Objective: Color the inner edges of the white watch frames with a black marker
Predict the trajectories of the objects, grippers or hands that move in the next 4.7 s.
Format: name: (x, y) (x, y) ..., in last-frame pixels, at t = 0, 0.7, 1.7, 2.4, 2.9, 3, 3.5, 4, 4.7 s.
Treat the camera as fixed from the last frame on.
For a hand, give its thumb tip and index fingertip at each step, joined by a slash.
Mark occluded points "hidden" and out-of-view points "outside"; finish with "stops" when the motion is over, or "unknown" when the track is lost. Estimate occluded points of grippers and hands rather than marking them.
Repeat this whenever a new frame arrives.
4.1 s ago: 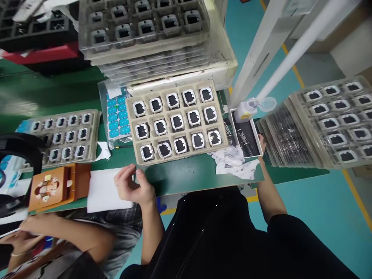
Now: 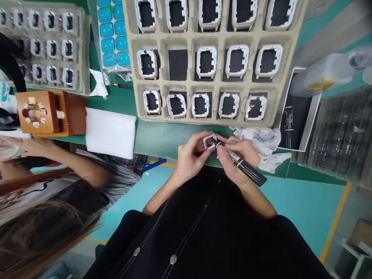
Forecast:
black marker: (241, 164) (237, 166) (238, 163) (244, 169) (247, 173) (246, 171) (244, 174) (247, 183) (242, 178)
left hand: (215, 149)/(212, 134) (213, 149)/(212, 135) (214, 149)/(211, 135) (220, 156)/(211, 135) (218, 157)/(212, 138) (217, 156)/(212, 138) (214, 155)/(213, 140) (217, 157)/(212, 136) (214, 155)/(212, 136)
right hand: (216, 148)/(224, 151) (212, 150)/(221, 153) (215, 146)/(221, 152) (222, 152)/(227, 156) (226, 158)/(233, 160) (225, 156)/(232, 158) (220, 159)/(228, 159) (224, 166)/(231, 166) (223, 162)/(230, 164)

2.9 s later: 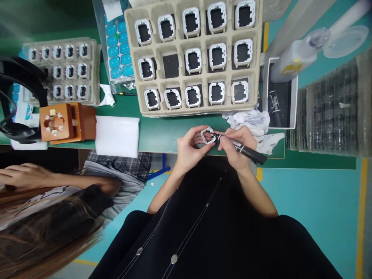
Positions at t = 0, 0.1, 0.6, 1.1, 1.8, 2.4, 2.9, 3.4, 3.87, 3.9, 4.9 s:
black marker: (242, 149) (242, 148) (240, 151) (244, 158) (239, 155) (243, 155) (242, 156) (243, 157) (248, 158) (247, 158) (244, 154)
white watch frame: (208, 136) (208, 136) (208, 137) (208, 135) (207, 135) (170, 58) (170, 62) (162, 58) (211, 134) (211, 134) (214, 135)
left hand: (216, 144)/(208, 128) (215, 144)/(208, 128) (212, 143)/(209, 129) (215, 144)/(208, 126) (212, 143)/(208, 124) (177, 74)/(170, 45) (174, 76)/(170, 55) (173, 80)/(161, 49) (220, 143)/(212, 126) (219, 143)/(212, 126) (219, 144)/(216, 128)
right hand: (221, 137)/(229, 141) (220, 136)/(228, 140) (216, 140)/(224, 142) (221, 146)/(227, 147) (219, 143)/(226, 145) (224, 140)/(229, 144) (222, 141)/(228, 145) (224, 142)/(229, 144) (224, 142)/(227, 150) (224, 142)/(227, 149) (214, 139)/(224, 142)

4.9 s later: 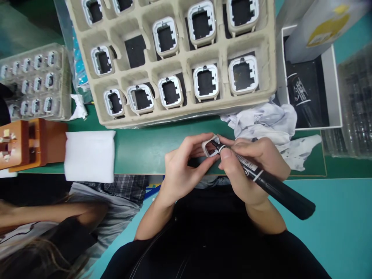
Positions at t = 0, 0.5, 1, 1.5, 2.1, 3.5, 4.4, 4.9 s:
black marker: (264, 179) (258, 189) (265, 186) (273, 190) (272, 191) (260, 187) stops
white watch frame: (212, 146) (212, 146) (209, 146) (170, 146) (139, 46) (122, 48) stops
white watch frame: (165, 37) (165, 37) (165, 37) (165, 37) (165, 37) (208, 146) (210, 149) (211, 149)
left hand: (221, 159)/(213, 136) (221, 159)/(212, 137) (224, 165)/(210, 134) (178, 170)/(165, 116) (152, 34)/(134, 19) (221, 158)/(211, 137) (215, 158)/(213, 138) (216, 158)/(214, 138)
right hand: (211, 154)/(227, 158) (217, 154)/(220, 161) (219, 157)/(228, 163) (232, 159)/(245, 167) (232, 160)/(245, 165) (222, 158)/(228, 162) (217, 158)/(223, 173) (219, 161)/(221, 171)

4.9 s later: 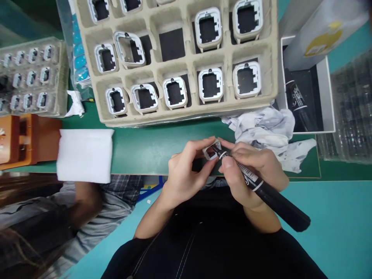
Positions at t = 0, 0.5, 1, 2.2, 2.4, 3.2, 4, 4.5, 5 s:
black marker: (263, 189) (261, 190) (259, 191) (268, 186) (267, 185) (272, 186) (268, 186) (271, 187) (273, 196)
white watch frame: (212, 150) (212, 150) (212, 150) (210, 148) (210, 148) (167, 20) (171, 33) (173, 39) (173, 39)
white watch frame: (208, 27) (208, 27) (208, 27) (208, 27) (208, 27) (208, 27) (208, 27) (202, 2) (198, 147)
left hand: (217, 159)/(216, 140) (218, 161)/(215, 142) (218, 161)/(213, 142) (226, 164)/(212, 138) (225, 163)/(212, 137) (183, 51)/outside (187, 39)/(196, 27) (203, 36)/outside (218, 160)/(202, 134)

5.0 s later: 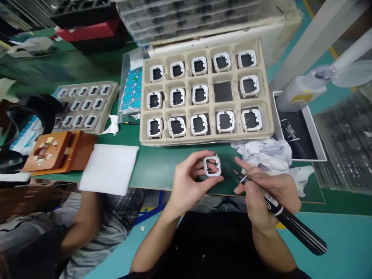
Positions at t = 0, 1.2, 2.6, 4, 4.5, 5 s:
black marker: (279, 211) (266, 203) (266, 202) (272, 198) (271, 197) (285, 202)
white watch frame: (212, 166) (222, 172) (221, 168) hidden (223, 92) (223, 92)
white watch frame: (249, 86) (249, 86) (249, 86) (249, 86) (255, 59) (218, 170)
left hand: (229, 178)/(216, 156) (226, 175)/(229, 165) (229, 177)/(224, 161) (237, 90)/(233, 80) (264, 73)/(258, 57) (235, 188)/(221, 159)
right hand: (244, 180)/(251, 189) (230, 177)/(232, 185) (231, 175)/(236, 183) (243, 172)/(250, 178) (244, 171)/(250, 178) (252, 172)/(261, 182)

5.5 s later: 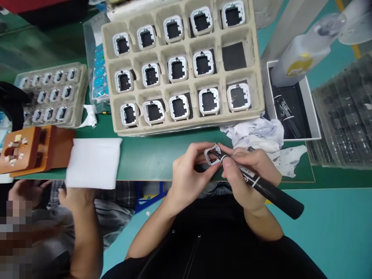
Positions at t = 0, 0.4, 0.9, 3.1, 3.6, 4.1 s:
black marker: (260, 184) (260, 184) (258, 189) (269, 180) (257, 171) (248, 162)
white watch frame: (213, 155) (213, 155) (213, 157) (247, 31) stops
left hand: (223, 163)/(213, 147) (223, 164)/(215, 147) (219, 164)/(215, 148) (251, 58)/(245, 42) outside (125, 45)/(121, 17)
right hand: (223, 162)/(229, 166) (221, 160)/(227, 165) (220, 161)/(221, 169) (235, 152)/(242, 157) (233, 151)/(243, 155) (231, 151)/(240, 152)

